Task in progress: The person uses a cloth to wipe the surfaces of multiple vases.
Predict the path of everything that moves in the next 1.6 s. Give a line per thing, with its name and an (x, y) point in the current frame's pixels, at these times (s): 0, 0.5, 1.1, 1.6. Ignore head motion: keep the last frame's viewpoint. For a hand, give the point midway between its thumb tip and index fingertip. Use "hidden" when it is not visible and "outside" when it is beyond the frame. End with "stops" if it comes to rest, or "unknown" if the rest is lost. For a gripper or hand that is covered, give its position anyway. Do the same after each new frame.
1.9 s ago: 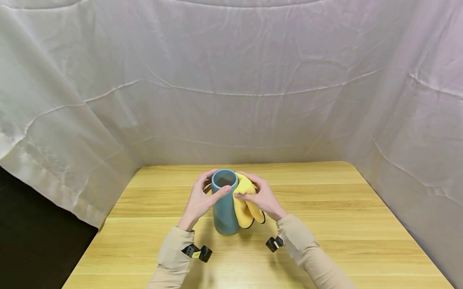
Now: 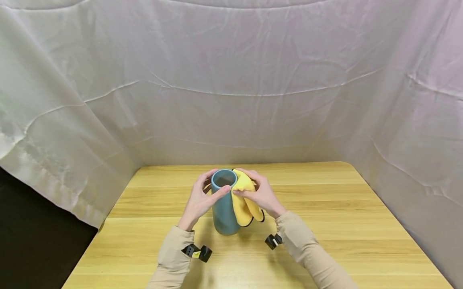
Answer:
yellow cloth with black trim: (245, 198) (248, 211) (248, 214) (244, 198)
right hand: (235, 181) (238, 194) (238, 195) (235, 181)

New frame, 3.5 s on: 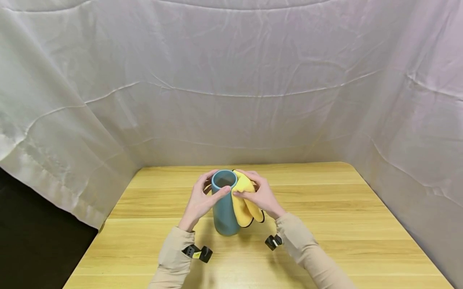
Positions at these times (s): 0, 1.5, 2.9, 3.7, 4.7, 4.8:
yellow cloth with black trim: (245, 199) (248, 213) (249, 217) (244, 200) (249, 215) (249, 215)
right hand: (235, 182) (239, 194) (239, 199) (235, 182) (239, 198) (239, 198)

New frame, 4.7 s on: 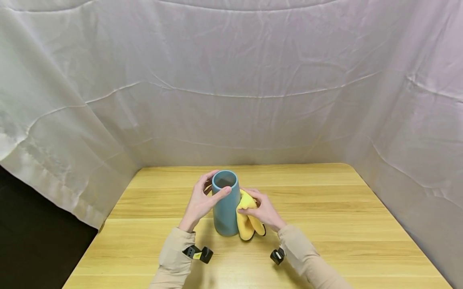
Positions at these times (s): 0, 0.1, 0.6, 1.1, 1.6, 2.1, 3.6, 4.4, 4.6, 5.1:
yellow cloth with black trim: (249, 216) (249, 216) (246, 203) (247, 208) (249, 216) (245, 204) (247, 214) (245, 204) (247, 210) (248, 217)
right hand: (239, 199) (239, 198) (236, 184) (237, 189) (239, 199) (236, 186) (238, 195) (236, 186) (238, 192) (239, 199)

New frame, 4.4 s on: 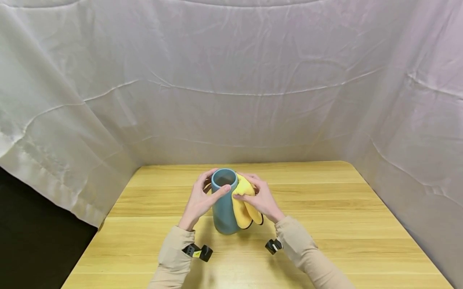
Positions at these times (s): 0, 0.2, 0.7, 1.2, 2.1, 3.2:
yellow cloth with black trim: (245, 202) (246, 209) (248, 215) (245, 205) (247, 212) (249, 214)
right hand: (236, 184) (237, 191) (238, 197) (236, 186) (238, 195) (240, 196)

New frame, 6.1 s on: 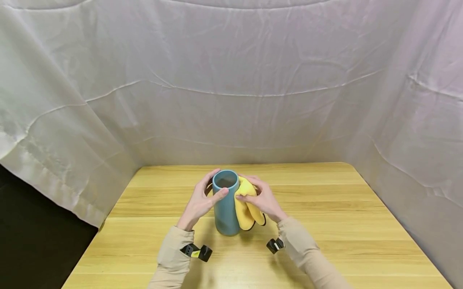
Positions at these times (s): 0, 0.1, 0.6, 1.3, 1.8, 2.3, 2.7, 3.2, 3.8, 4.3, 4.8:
yellow cloth with black trim: (247, 204) (247, 201) (247, 202) (250, 216) (247, 203) (247, 204) (249, 216) (249, 214) (247, 201) (249, 216) (252, 216)
right hand: (238, 186) (237, 183) (237, 184) (240, 198) (237, 184) (238, 186) (240, 197) (240, 195) (237, 183) (240, 197) (244, 198)

